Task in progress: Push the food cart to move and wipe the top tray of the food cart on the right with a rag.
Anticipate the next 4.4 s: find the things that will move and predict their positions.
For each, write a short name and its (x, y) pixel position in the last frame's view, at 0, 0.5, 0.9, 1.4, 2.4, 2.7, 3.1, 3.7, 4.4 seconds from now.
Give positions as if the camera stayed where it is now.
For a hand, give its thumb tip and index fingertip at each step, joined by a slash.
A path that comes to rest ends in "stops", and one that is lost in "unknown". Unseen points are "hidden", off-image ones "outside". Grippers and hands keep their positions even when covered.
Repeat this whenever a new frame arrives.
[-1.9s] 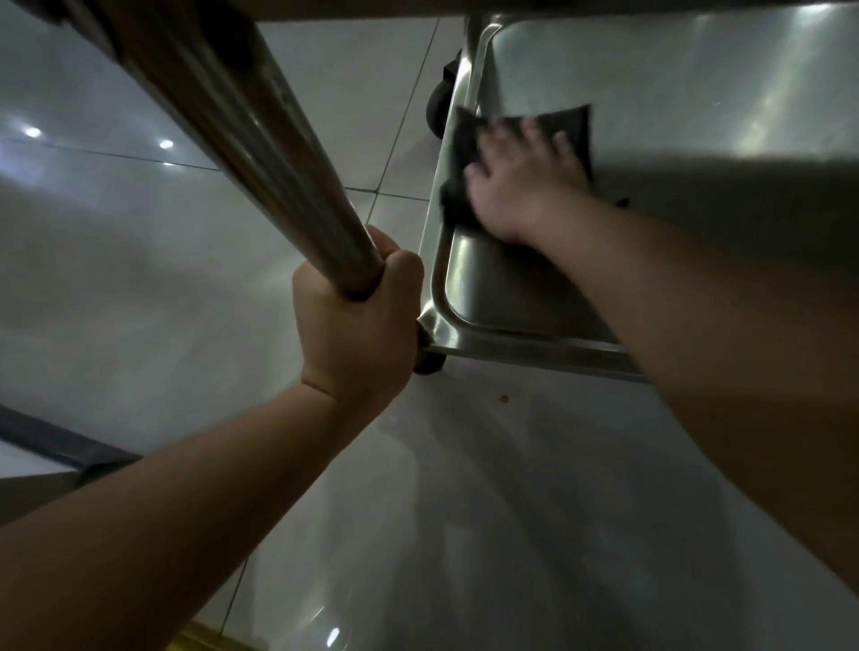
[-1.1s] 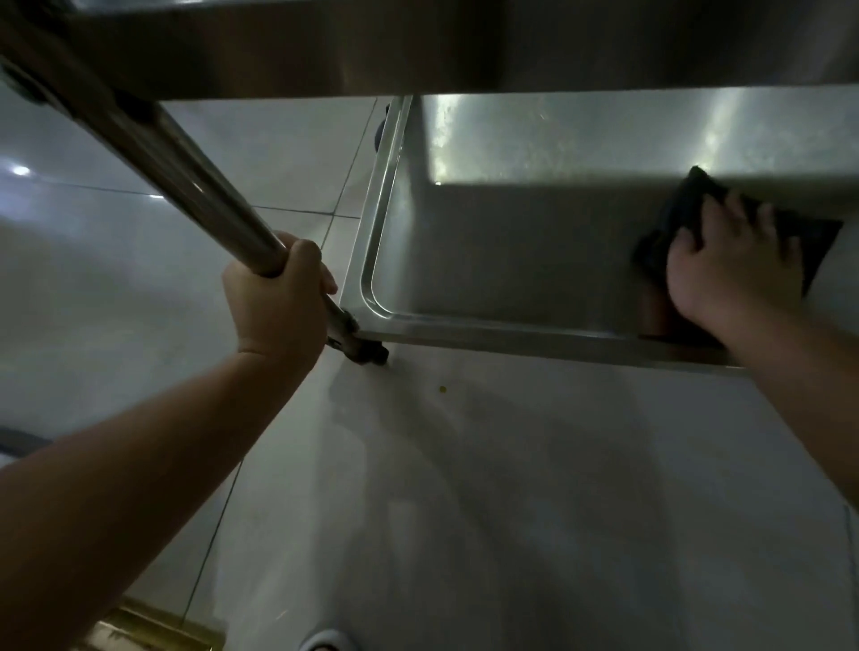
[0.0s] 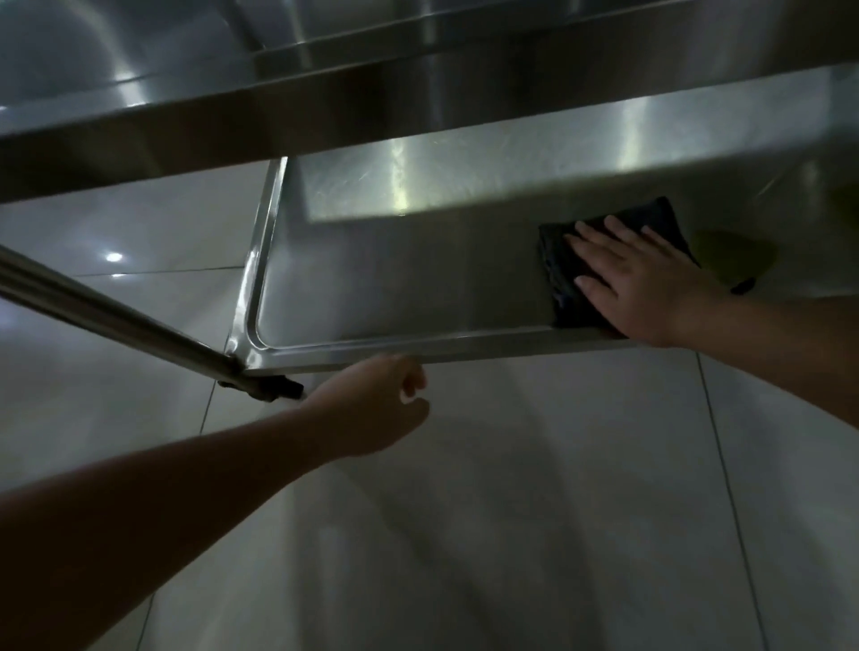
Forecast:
dark cleaning rag: (615, 263) (655, 264) (797, 249) outside (789, 171) (650, 208) outside (615, 184) (426, 275)
left hand: (429, 398)/(424, 384) (545, 270)/(537, 265) (591, 298)/(567, 269) (597, 294)/(562, 255) (607, 290)/(561, 255) (601, 293)/(559, 257) (608, 292)/(561, 256) (448, 295)/(440, 275) (348, 298)/(328, 263)
right hand: (579, 273)/(569, 232) (623, 276)/(605, 232) (745, 243)/(752, 209) outside (743, 167)/(760, 140) (625, 225)/(608, 189) (807, 152)/(843, 124) (579, 188)/(588, 155) (402, 302)/(385, 261)

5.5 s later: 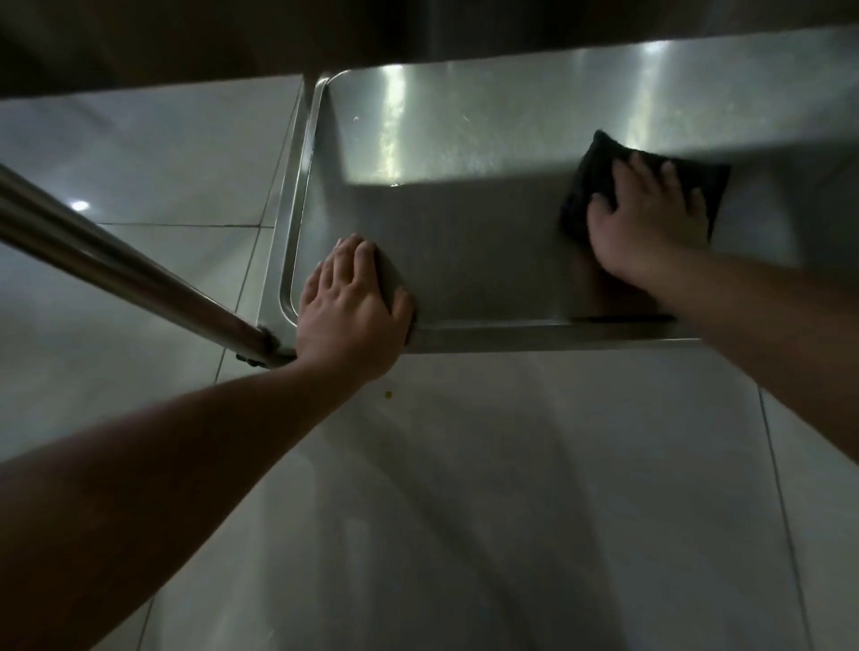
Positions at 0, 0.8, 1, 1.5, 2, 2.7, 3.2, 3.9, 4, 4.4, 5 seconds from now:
dark cleaning rag: (644, 199) outside (807, 267) outside outside (842, 317) (722, 345) hidden hidden hidden hidden
left hand: (406, 284)/(369, 239) (428, 281)/(414, 230) (563, 259)/(542, 213) (713, 261)/(682, 214) (718, 270)/(683, 216) (691, 269)/(649, 217) (594, 362)/(559, 303) unknown
right hand: (594, 196)/(617, 166) (854, 254)/outside (755, 267)/(765, 225) outside outside (837, 370)/(786, 292) (717, 393)/(678, 310) unknown

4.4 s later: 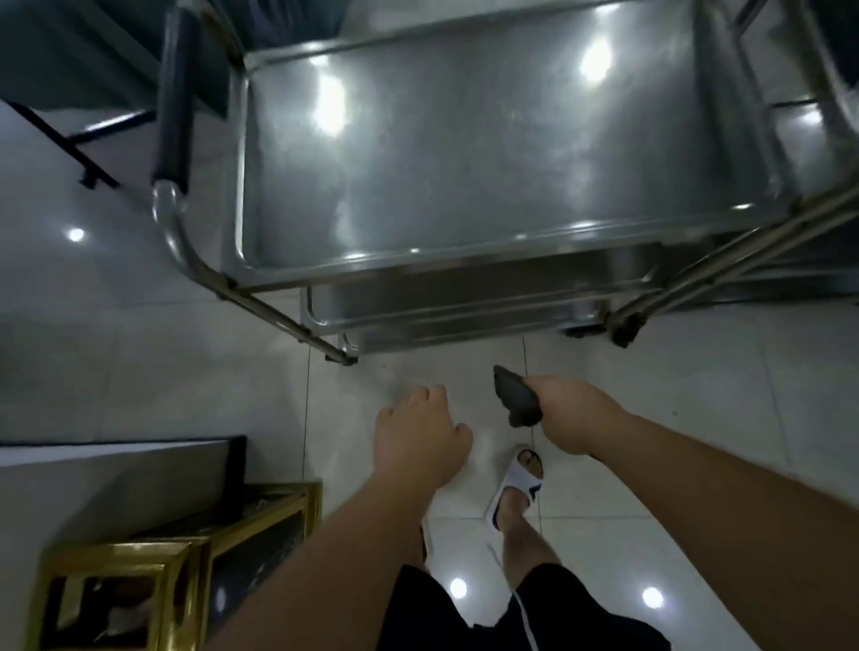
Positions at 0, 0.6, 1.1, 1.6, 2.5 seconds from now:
dark cleaning rag: (518, 397) (605, 430) outside outside outside
left hand: (460, 419)/(440, 397) (542, 422)/(520, 352) outside outside outside
right hand: (528, 415)/(527, 391) (622, 479)/(615, 432) outside outside outside

